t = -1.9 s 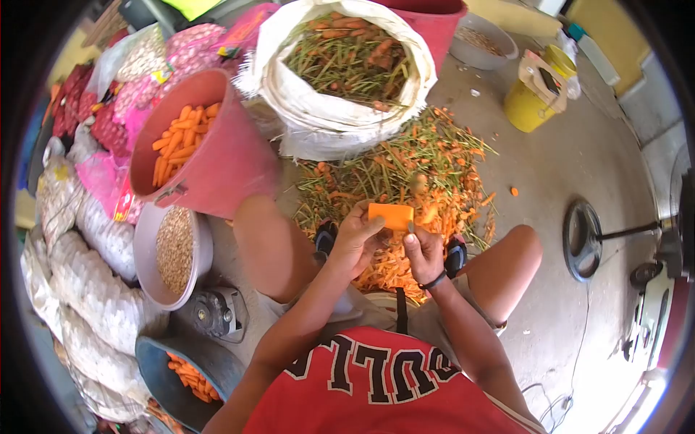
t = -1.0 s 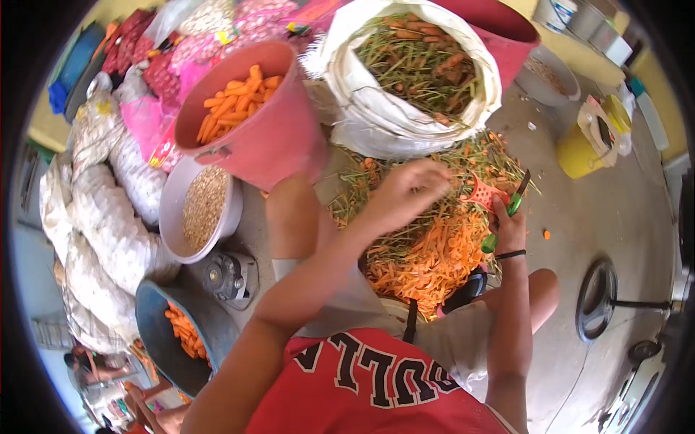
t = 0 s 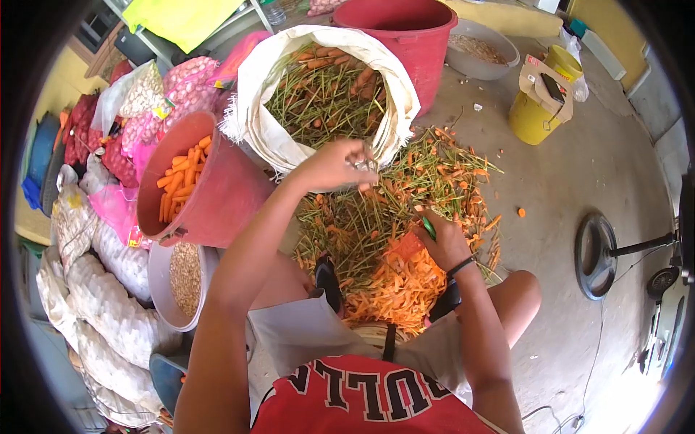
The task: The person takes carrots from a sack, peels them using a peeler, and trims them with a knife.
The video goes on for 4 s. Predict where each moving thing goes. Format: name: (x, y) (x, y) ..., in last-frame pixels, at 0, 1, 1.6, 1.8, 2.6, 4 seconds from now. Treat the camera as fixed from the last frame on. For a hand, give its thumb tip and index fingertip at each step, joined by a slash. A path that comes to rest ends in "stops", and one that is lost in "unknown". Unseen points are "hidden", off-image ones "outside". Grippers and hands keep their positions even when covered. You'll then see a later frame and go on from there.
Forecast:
green-handled knife: (428, 226) (414, 221) (407, 259) (406, 251) (442, 233) (389, 274)
orange-red plastic peeler: (407, 245) (399, 244) (390, 276) (387, 273) (409, 239) (369, 277)
long carrot: hidden (363, 112) (371, 251) (378, 262) (357, 270) (352, 272)
left hand: (372, 170)/(367, 160) (361, 108)/(353, 118) (377, 256)/(374, 249) (381, 270)/(379, 259) (358, 253)/(372, 243) (357, 249)/(367, 241)
right hand: (418, 230)/(422, 214) (407, 226)/(408, 214) (399, 262)/(401, 249) (397, 260)/(404, 249) (408, 237)/(434, 215) (363, 284)/(383, 254)

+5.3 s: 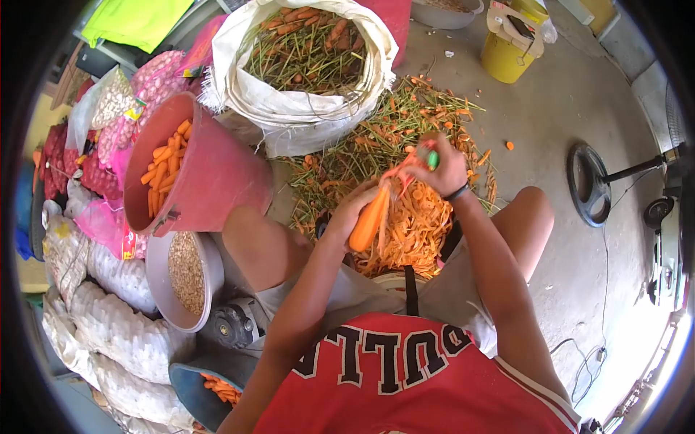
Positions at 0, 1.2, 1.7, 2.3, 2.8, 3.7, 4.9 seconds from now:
green-handled knife: (432, 158) (436, 153) (405, 201) (408, 184) (395, 197) (411, 193) hidden
orange-red plastic peeler: (406, 166) (409, 162) (385, 204) (394, 196) (388, 219) (416, 217) (415, 199)
long carrot: (369, 218) (369, 215) (363, 206) (364, 213) (375, 195) hidden hidden
tapered carrot: (337, 33) (337, 33) (337, 33) (337, 33) (337, 33) (337, 33) (320, 59)
left hand: (372, 186)/(381, 180) (373, 184)/(386, 184) (368, 177)/(383, 179) (370, 188)/(380, 191) (389, 201)/(382, 190) (275, 37)/(281, 39) (313, 57)/(317, 66)
right hand: (403, 168)/(424, 140) (408, 159)/(431, 141) (378, 217)/(394, 181) (403, 182)/(403, 172) (392, 202)/(396, 193) (415, 199)/(412, 196) (417, 184)/(412, 179)

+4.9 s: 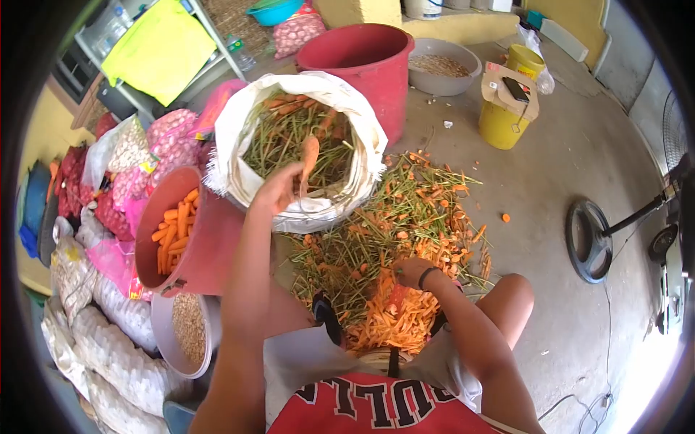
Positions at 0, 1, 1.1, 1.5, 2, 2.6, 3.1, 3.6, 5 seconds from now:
green-handled knife: hidden hidden hidden (376, 284) (394, 275) (385, 282) (399, 269) (418, 252) (415, 254)
orange-red plastic peeler: (397, 293) (394, 310) (396, 304) (364, 302) (372, 292) (364, 294) (377, 281) (391, 266) (386, 268)
tapered carrot: (308, 161) (345, 287) (341, 292) (350, 286) (337, 292) (345, 298) (348, 308) (346, 311) (347, 316)
left hand: (300, 163)/(304, 170) (356, 290)/(351, 274) (337, 287)/(335, 272) (358, 287)/(358, 283) (337, 274)/(342, 268) (349, 280)/(358, 279) (351, 286)/(360, 282) (349, 287)/(359, 287) (352, 287)/(363, 292)
right hand: (399, 280)/(396, 273) (397, 297)/(397, 292) (397, 291)/(398, 284) (369, 288)/(370, 279) (371, 297)/(382, 272) (365, 301)/(371, 275) (376, 287)/(386, 263) (392, 268)/(406, 247) (391, 266)/(404, 246)

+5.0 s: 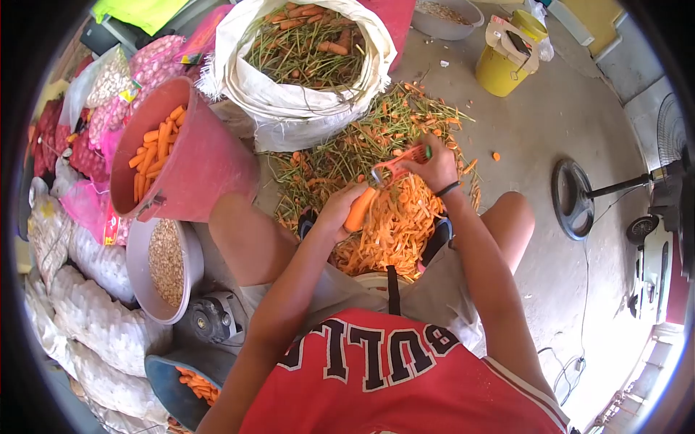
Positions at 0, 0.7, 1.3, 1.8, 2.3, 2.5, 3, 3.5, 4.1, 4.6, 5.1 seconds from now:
green-handled knife: (428, 152) (425, 154) (415, 165) (427, 157) (393, 181) (383, 183) (382, 197) (380, 207) (387, 192) (390, 174) (404, 178)
orange-red plastic peeler: (397, 165) (396, 166) (390, 178) (403, 169) (376, 194) (368, 199) (378, 215) (385, 226) (392, 209) (380, 193) (386, 194)
tapered carrot: (359, 209) (360, 207) (359, 208) (362, 214) (350, 184) (360, 177) (376, 183) (158, 101) hidden hidden hidden
short stubby carrot: (332, 48) (332, 48) (332, 48) (332, 48) (332, 48) (332, 48) (332, 48) (332, 48) (342, 44) (328, 126) (344, 173)
left hand: (361, 182)/(372, 189) (361, 183)/(371, 185) (363, 183)/(374, 186) (373, 189)/(378, 194) (352, 177)/(358, 175) (365, 176)/(363, 175) (370, 182)/(369, 179) (238, 54)/(241, 52) (343, 48)/(345, 39) (314, 99)/(329, 103) (336, 162)/(329, 149)
right hand: (403, 163)/(417, 143) (395, 173)/(411, 149) (389, 181)/(403, 152) (408, 164)/(421, 150) (386, 180)/(386, 170) (376, 186)/(379, 176) (392, 203)/(394, 202) (391, 215)/(384, 209) (393, 198)/(387, 192) (388, 177)/(385, 172) (395, 179)/(395, 168)

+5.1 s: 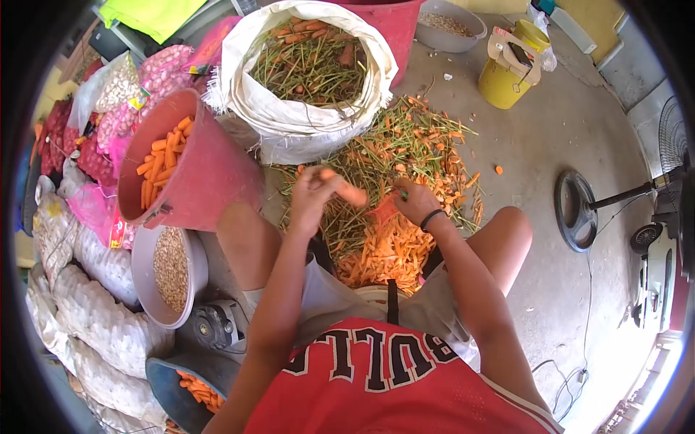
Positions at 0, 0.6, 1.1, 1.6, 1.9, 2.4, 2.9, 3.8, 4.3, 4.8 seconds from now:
green-handled knife: (403, 194) (408, 185) (404, 223) (378, 203) (397, 212) (386, 217) (389, 227) (416, 168) (422, 164) (435, 155)
orange-red plastic peeler: (386, 209) (382, 200) (360, 212) (355, 220) (351, 225) (355, 216) (363, 212) (387, 188) (394, 177) (403, 168)
short stubby carrot: (344, 189) (357, 188) (366, 186) (357, 192) (352, 189) (327, 164) (339, 170) (364, 198) stops
left hand: (336, 178)/(330, 166) (356, 192)/(363, 189) (361, 200)/(356, 187) (361, 200)/(354, 187) (349, 190)/(350, 170) (323, 172)/(315, 146) (337, 179)/(329, 147) (368, 221)/(368, 185) (356, 223)/(361, 182) (356, 218)/(363, 178)
right hand: (395, 195)/(395, 185) (391, 191)/(396, 182) (378, 195)/(384, 207) (371, 206)/(382, 219) (383, 212)/(383, 201) (366, 219)/(361, 215) (370, 208)/(361, 206) (383, 182)/(397, 156) (388, 175)/(402, 148) (401, 162)/(418, 142)

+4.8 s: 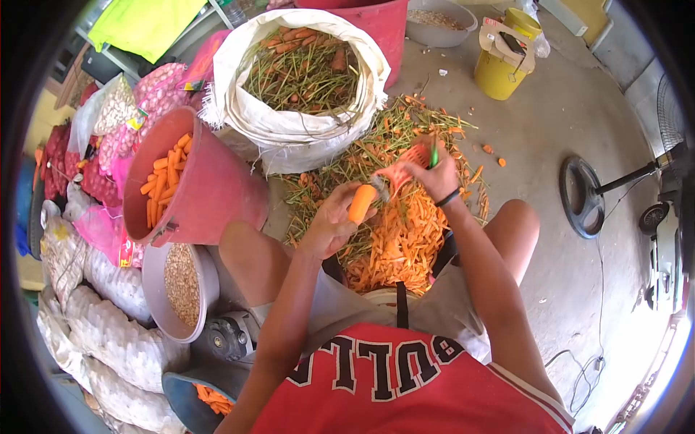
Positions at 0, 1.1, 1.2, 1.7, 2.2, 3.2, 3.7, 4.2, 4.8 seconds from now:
green-handled knife: (433, 154) (414, 173) (422, 164) (427, 160) (419, 168) (413, 169) (417, 166) (433, 155) (385, 197)
orange-red plastic peeler: (402, 170) (382, 192) (393, 179) (396, 175) (392, 184) (383, 189) (388, 182) (405, 164) (375, 216)
left hand: (358, 225)/(363, 183) (353, 217)/(359, 180) (352, 221)/(358, 184) (352, 215)/(356, 177) (354, 221)/(359, 184) (355, 209)/(357, 181) (365, 205)/(368, 187) (366, 213)/(366, 197) (366, 212)/(365, 199)
right hand: (399, 164)/(416, 142) (377, 192)/(394, 158) (387, 177)/(406, 153) (389, 172)/(406, 149) (383, 181)/(401, 155) (376, 185)/(396, 157) (385, 179)/(399, 160) (409, 157)/(421, 148) (384, 198)/(379, 189)

